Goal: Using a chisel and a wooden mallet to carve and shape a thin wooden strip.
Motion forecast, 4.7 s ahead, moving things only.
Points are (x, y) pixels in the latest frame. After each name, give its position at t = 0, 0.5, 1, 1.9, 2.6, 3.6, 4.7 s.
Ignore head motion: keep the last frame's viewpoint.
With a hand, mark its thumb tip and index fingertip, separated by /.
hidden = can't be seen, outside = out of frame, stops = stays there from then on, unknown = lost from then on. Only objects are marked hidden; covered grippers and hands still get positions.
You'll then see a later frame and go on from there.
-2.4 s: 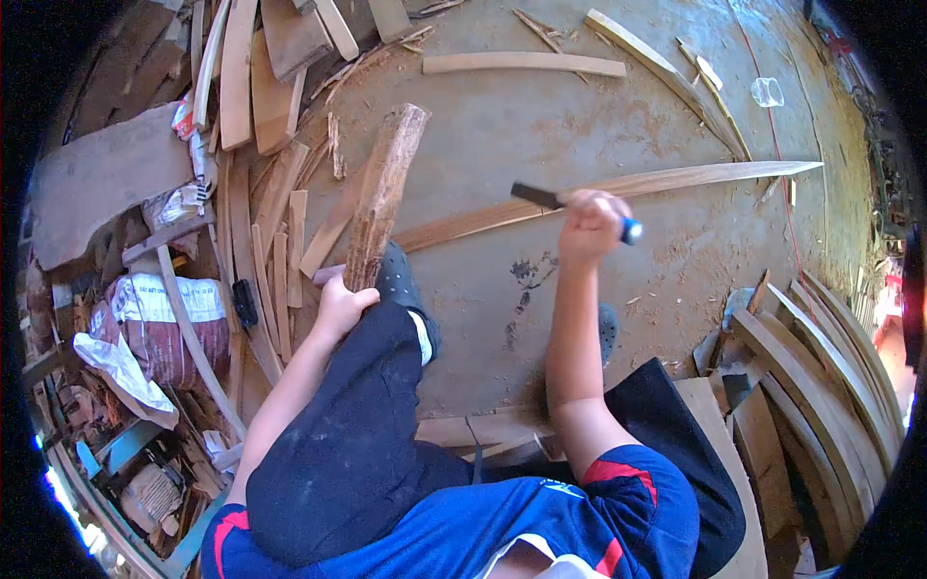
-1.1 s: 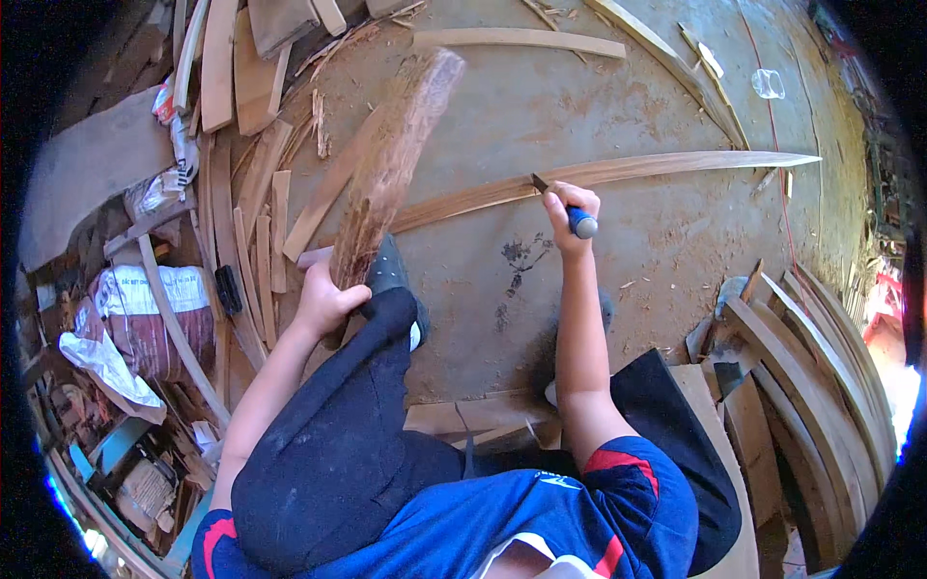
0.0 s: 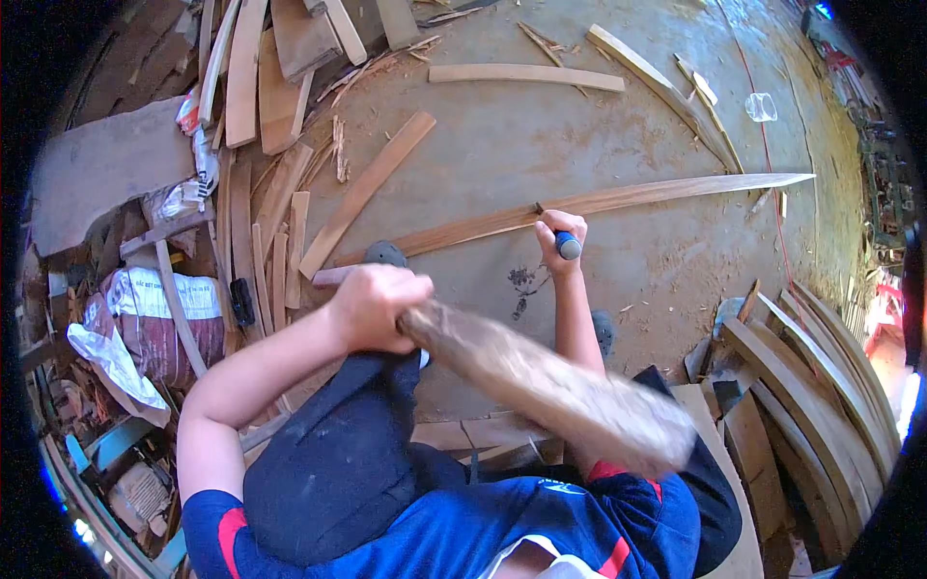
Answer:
blue-handled chisel: (561, 236) (562, 241) (569, 250) (558, 252) (554, 249) (594, 230) (580, 221)
rough wooden club mallet: (536, 379) (482, 287) (533, 336) (492, 301) (496, 290) (413, 180) (420, 197)
left hand: (414, 324)/(415, 299) (380, 291)/(379, 272) (417, 311)/(420, 287) (383, 285)/(389, 265) (384, 283)/(391, 261) (348, 268)/(334, 250) (348, 279)/(338, 257)
right hand: (536, 224)/(549, 234) (540, 229)/(554, 239) (549, 236)/(562, 248) (536, 239)/(552, 248) (533, 242)/(547, 250) (612, 215)/(611, 234) (575, 211)/(579, 226)

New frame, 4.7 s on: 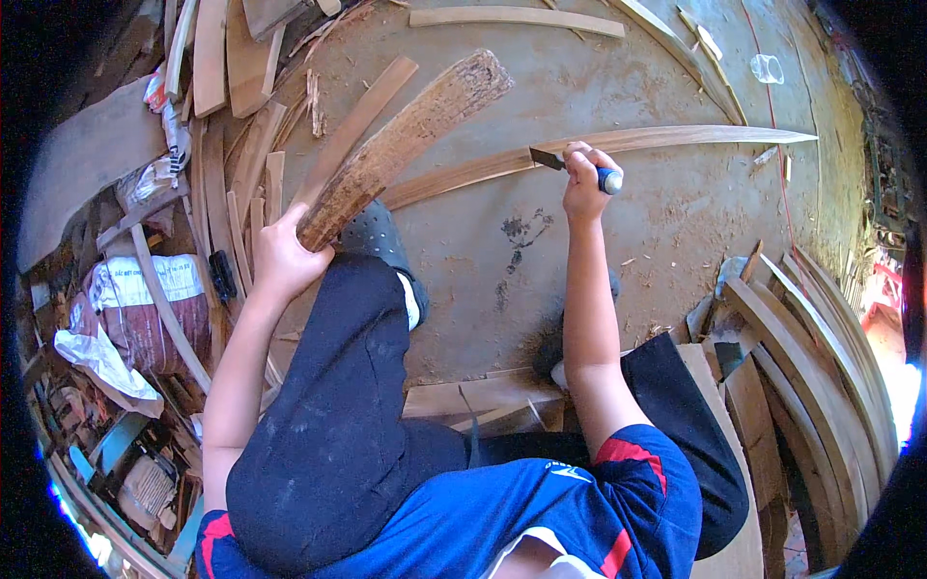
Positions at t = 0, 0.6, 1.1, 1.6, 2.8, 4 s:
blue-handled chisel: (579, 168) (580, 167) (596, 175) (572, 193) (561, 193) (566, 185)
rough wooden club mallet: (401, 145) (405, 149) (471, 162) (553, 323) (531, 287) (499, 246)
left hand: (326, 240)/(315, 217) (328, 244)/(319, 217) (347, 240)/(337, 210) (414, 298)/(419, 269) (403, 270)/(403, 249) (388, 270)/(385, 243)
right hand: (575, 157)/(578, 173) (572, 156)/(576, 171) (567, 149)/(569, 165) (556, 175)/(562, 192) (552, 173)/(551, 188) (556, 166)/(548, 176)

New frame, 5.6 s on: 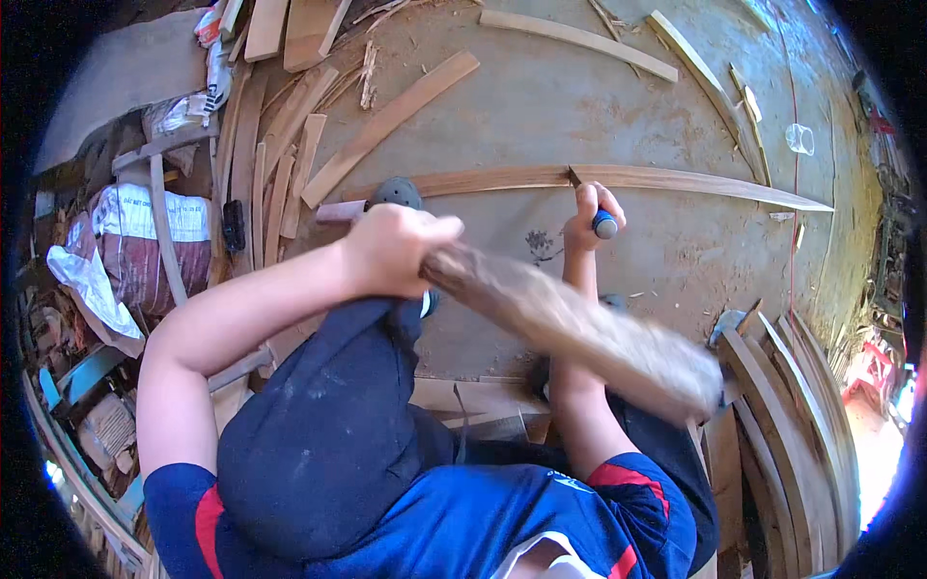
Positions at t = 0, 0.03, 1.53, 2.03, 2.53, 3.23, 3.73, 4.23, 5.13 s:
blue-handled chisel: (597, 213) (584, 213) (665, 170) (617, 171) hidden hidden (563, 154) (543, 137) (543, 167)
rough wooden club mallet: (568, 326) (539, 283) (395, 150) (400, 150) (605, 142) (580, 180) (473, 94) (157, 195) (434, 85)
left hand: (420, 272)/(429, 240) (412, 270)/(420, 238) (339, 216)/(331, 193) (343, 217)/(336, 198) (438, 187)/(437, 150) (436, 224)/(436, 196) (391, 221)/(392, 197) (364, 206)/(351, 200) (372, 204)/(365, 184)
right hand: (581, 187)/(575, 201) (577, 187)/(571, 201) (709, 162)/(694, 186) (623, 143)/(621, 165) (610, 135)/(602, 148) (561, 131)/(565, 144) (554, 133)/(558, 152) (532, 130)/(538, 132) (534, 142)/(538, 158)

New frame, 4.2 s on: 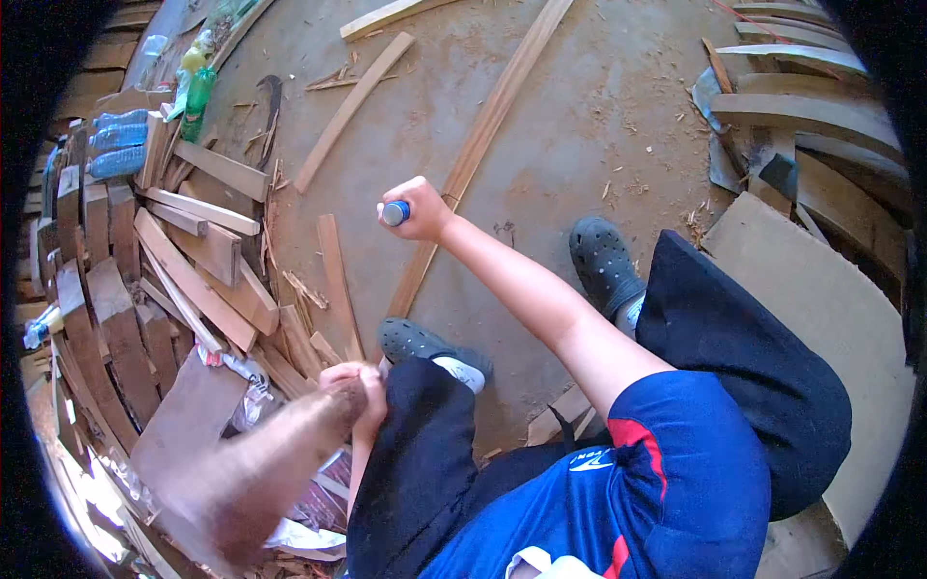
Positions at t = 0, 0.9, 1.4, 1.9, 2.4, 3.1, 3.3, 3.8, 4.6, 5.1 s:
blue-handled chisel: (397, 213) (419, 227) (441, 304) hidden hidden hidden (502, 149) (547, 120) (456, 184) (452, 183)
rough wooden club mallet: (261, 466) (310, 284) (359, 305) (310, 319) (291, 309) stops
long thin wooden strip: (475, 148) (475, 148) (475, 148) (475, 148) (442, 206) (440, 202) (435, 205) (427, 209) (411, 235) (412, 235)
left hand: (367, 369)/(357, 374) (373, 361)/(359, 355) (391, 364)/(376, 359) (408, 286)/(391, 283) (440, 280)/(426, 274) (436, 277)/(417, 267) (438, 288)/(412, 276) (442, 282)/(408, 264) (437, 287)/(410, 277) unknown
right hand: (386, 220)/(391, 215) (395, 225)/(411, 228) (424, 305)/(446, 299) (486, 159)/(467, 134) (498, 159)/(483, 157) (490, 161)/(484, 157) (499, 158)/(498, 137) (541, 144)/(542, 134) (427, 164)/(453, 179) (423, 154)/(449, 173)

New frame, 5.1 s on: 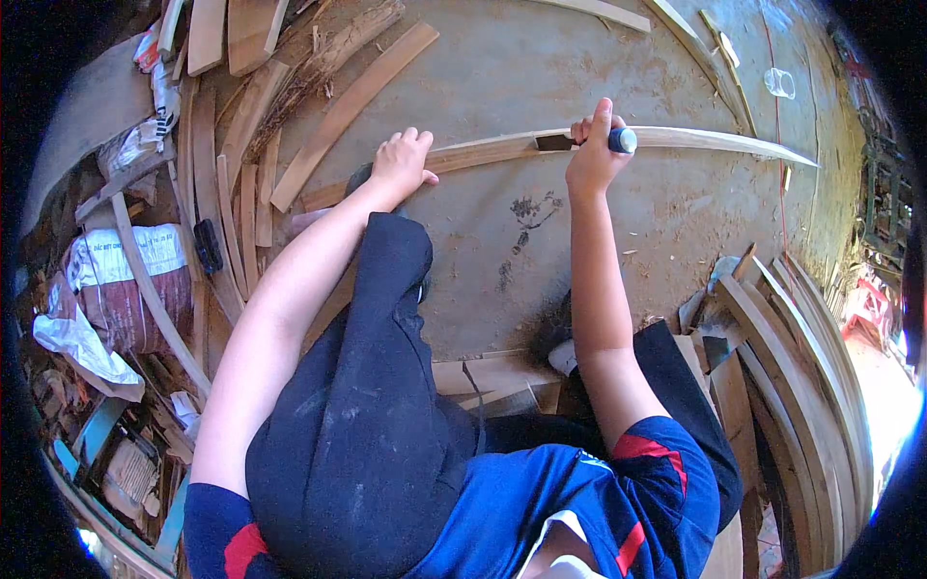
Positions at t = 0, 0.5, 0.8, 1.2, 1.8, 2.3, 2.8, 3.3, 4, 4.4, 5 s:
blue-handled chisel: (591, 140) (588, 140) (589, 139) (589, 146) (585, 137) (562, 135) (544, 124) (550, 113) (587, 185) (633, 204) (633, 204)
rough wooden club mallet: (329, 64) (329, 64) (329, 64) (329, 64) (372, 50) (554, 110) (495, 54) outside (348, 88) (335, 61) (335, 61)
long thin wooden strip: (551, 141) (550, 142) (597, 141) (597, 141) (597, 141) (597, 141) (597, 141) (597, 141) (597, 141) (597, 141) (583, 142)
right hand: (604, 102)/(598, 132) (597, 99)/(592, 129) (604, 96)/(590, 127) (587, 111)/(578, 141) (578, 101)/(566, 134) (539, 108)/(542, 118) (532, 92)/(529, 120) (525, 81)/(521, 104) (564, 160)/(582, 181) (580, 148)/(612, 132) (606, 159)/(620, 137)

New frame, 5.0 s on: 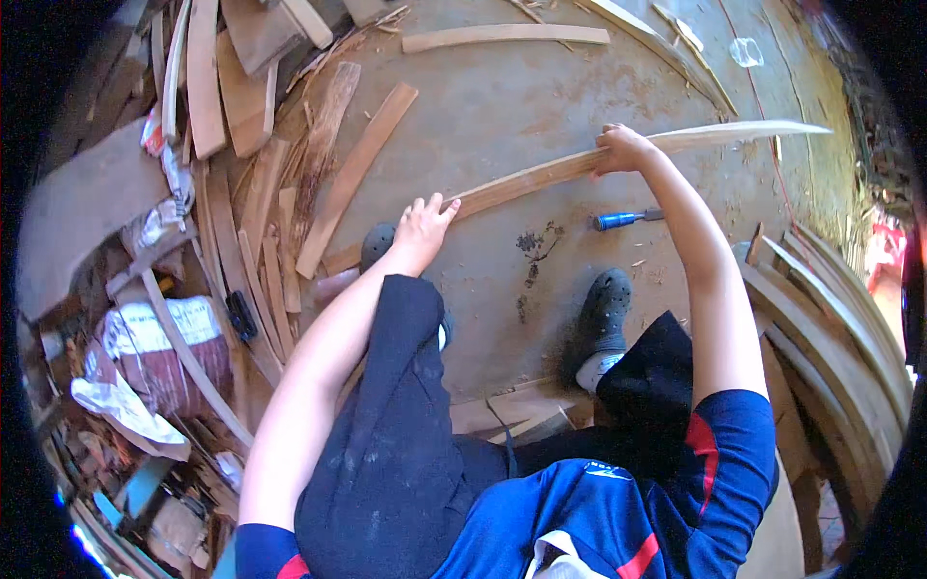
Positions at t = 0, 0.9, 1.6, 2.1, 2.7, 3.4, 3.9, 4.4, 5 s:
long thin wooden strip: (565, 168) (590, 188) (593, 179) (731, 172) (670, 183) (742, 265) stops
short thin wooden strip: hidden hidden hidden (352, 221) (184, 409) hidden (319, 376) (384, 396) (217, 528)
left hand: (440, 224)/(457, 202) (518, 192)/(496, 191) (539, 194)/(504, 199) (254, 169)/(345, 189) (67, 397)/(157, 373) unknown
right hand: (594, 178)/(603, 152) (575, 189)/(605, 183) (635, 184)/(679, 168) (639, 174)/(675, 154) (539, 198)/(554, 173) (585, 22)/outside unknown

